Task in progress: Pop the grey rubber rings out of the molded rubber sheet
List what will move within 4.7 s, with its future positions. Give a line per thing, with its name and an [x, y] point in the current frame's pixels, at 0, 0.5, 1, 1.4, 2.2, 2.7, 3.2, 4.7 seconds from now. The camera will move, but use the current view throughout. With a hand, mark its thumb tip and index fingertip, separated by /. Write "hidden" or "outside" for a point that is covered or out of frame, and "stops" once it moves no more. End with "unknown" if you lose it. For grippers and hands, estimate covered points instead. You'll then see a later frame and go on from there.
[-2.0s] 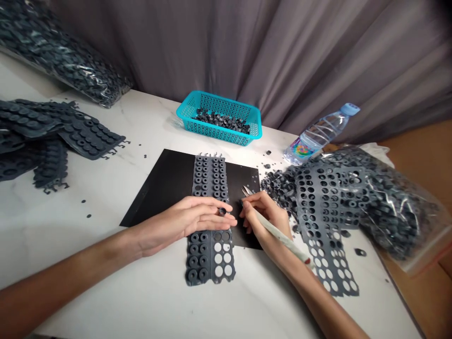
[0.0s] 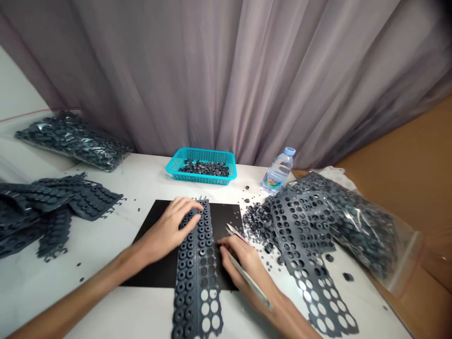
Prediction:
white pen-shaped tool: [246, 276] [238, 266] [235, 266] [236, 268] [239, 262] [234, 260] [233, 264] [237, 266]
left hand: [198, 213]/[204, 209] [199, 257]/[201, 250] [199, 258]/[201, 252] [199, 257]/[202, 251] [201, 256]/[203, 252] [199, 255]/[202, 253] [202, 256]/[203, 254] [200, 251]/[212, 247]
right hand: [224, 247]/[218, 246] [214, 255]/[213, 258] [211, 254]/[211, 257] [211, 255]/[210, 258] [214, 255]/[213, 253] [213, 257]/[211, 255] [211, 257]/[211, 259] [214, 243]/[216, 249]

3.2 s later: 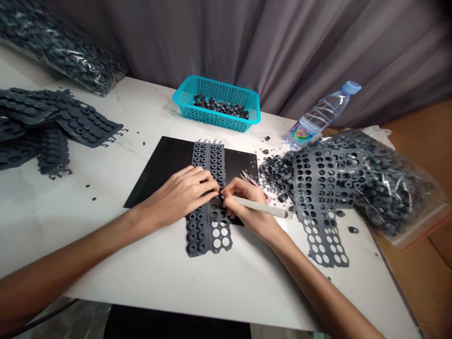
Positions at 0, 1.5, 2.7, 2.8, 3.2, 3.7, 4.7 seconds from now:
white pen-shaped tool: [254, 205] [261, 207] [222, 225] stops
small pink-handled snips: [250, 180] [250, 180] [257, 173] [257, 172] [236, 189] [235, 187] [233, 187]
grey rubber ring: [219, 192] [219, 191] [221, 191] [222, 190] [221, 186] stops
left hand: [216, 195]/[217, 194] [219, 188]/[230, 187] [223, 190]/[233, 187] [223, 189]/[233, 185] [222, 187]/[232, 178] [219, 180]/[225, 178] [221, 186]/[226, 178]
right hand: [225, 197]/[226, 199] [231, 184]/[232, 190] [263, 178]/[259, 182] [265, 178]/[259, 180] [241, 200]/[237, 182] [243, 199]/[235, 178] [243, 198]/[234, 176]

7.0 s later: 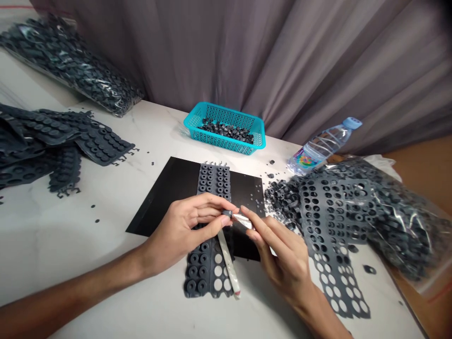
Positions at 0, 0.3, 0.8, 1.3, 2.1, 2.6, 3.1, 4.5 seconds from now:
white pen-shaped tool: [227, 261] [227, 261] [227, 261] [227, 261] [227, 261] [227, 261] [259, 248] [285, 254]
small pink-handled snips: [242, 220] [243, 221] [244, 221] [266, 205] [249, 204] stops
grey rubber ring: [227, 214] [228, 214] [228, 214] [228, 214] [240, 132] hidden hidden hidden
left hand: [229, 220]/[233, 211] [228, 220]/[233, 211] [230, 222]/[234, 212] [233, 225]/[232, 212] [252, 132]/[255, 126] [219, 212]/[234, 201] [222, 225]/[235, 204] [222, 216]/[230, 194]
right hand: [252, 232]/[244, 209] [253, 233]/[246, 207] [255, 232]/[251, 206] [265, 206]/[271, 196] [251, 210]/[247, 206] [222, 242]/[229, 219] [259, 242]/[240, 225] [260, 216]/[255, 212]

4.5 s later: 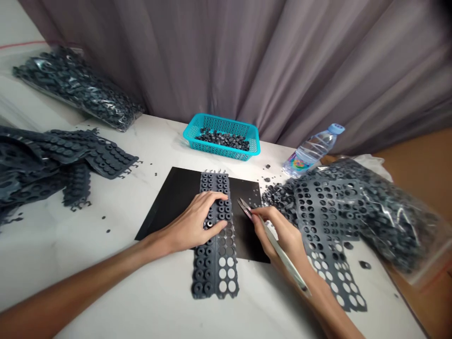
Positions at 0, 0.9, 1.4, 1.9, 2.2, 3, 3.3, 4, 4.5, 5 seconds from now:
white pen-shaped tool: [280, 252] [281, 247] [283, 232] [272, 239] [269, 239] [268, 236] [269, 238] [273, 233] [271, 236] [267, 236]
left hand: [223, 221]/[229, 200] [221, 218]/[225, 207] [226, 215]/[230, 214] [226, 221]/[232, 217] [226, 221]/[232, 216] [226, 220]/[231, 216] [225, 219]/[231, 215] [227, 218]/[229, 215] [220, 223]/[230, 220] [219, 224]/[230, 219]
right hand: [258, 219]/[253, 215] [254, 217]/[251, 211] [251, 215]/[251, 219] [242, 222]/[242, 223] [240, 225]/[239, 223] [240, 224]/[239, 222] [239, 224]/[239, 224] [241, 218]/[241, 221] [242, 223]/[239, 218] [238, 222]/[237, 226]

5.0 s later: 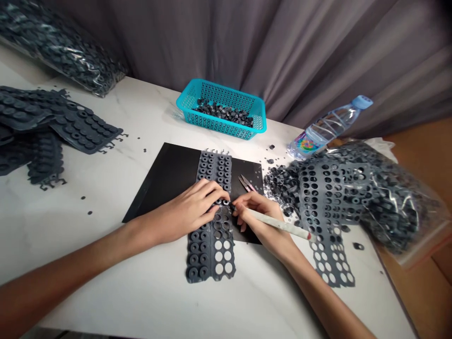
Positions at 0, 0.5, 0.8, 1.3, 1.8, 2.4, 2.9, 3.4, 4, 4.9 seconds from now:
white pen-shaped tool: [271, 221] [271, 223] [271, 229] [279, 220] [277, 226] [273, 226] [269, 223] [270, 232] [267, 233] [278, 226]
grey rubber ring: [225, 202] [227, 201] [231, 203] [227, 194] [232, 211] [232, 200] hidden hidden hidden hidden
left hand: [218, 206]/[230, 202] [223, 208]/[230, 204] [228, 198]/[231, 201] [224, 190]/[230, 191] [231, 207]/[243, 207] [236, 198]/[244, 196] [246, 105]/[259, 98] [219, 205]/[226, 205] [218, 208]/[226, 205] [224, 187]/[229, 192]
right hand: [238, 205]/[237, 209] [237, 208]/[236, 210] [238, 211]/[236, 215] [246, 196]/[244, 199] [244, 199]/[242, 204] [243, 203]/[240, 208] [246, 204]/[241, 206] [238, 215]/[238, 214] [234, 213]/[234, 214] [245, 197]/[244, 201]

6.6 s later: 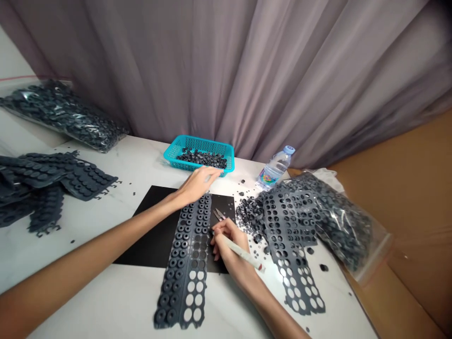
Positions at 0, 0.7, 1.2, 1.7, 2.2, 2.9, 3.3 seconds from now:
grey rubber ring: hidden [200, 234] [200, 234] [200, 234] [203, 235] [193, 226] [198, 230]
left hand: [220, 173]/[225, 173] [199, 252]/[205, 233] [200, 247]/[205, 233] [201, 248]/[204, 234] [204, 234]/[204, 237] [193, 221]/[199, 223] [196, 223]/[204, 228]
right hand: [216, 229]/[215, 232] [213, 240]/[212, 239] [212, 240]/[211, 242] [211, 240]/[210, 241] [211, 242]/[211, 247] [216, 227]/[215, 232] [214, 231]/[214, 237]

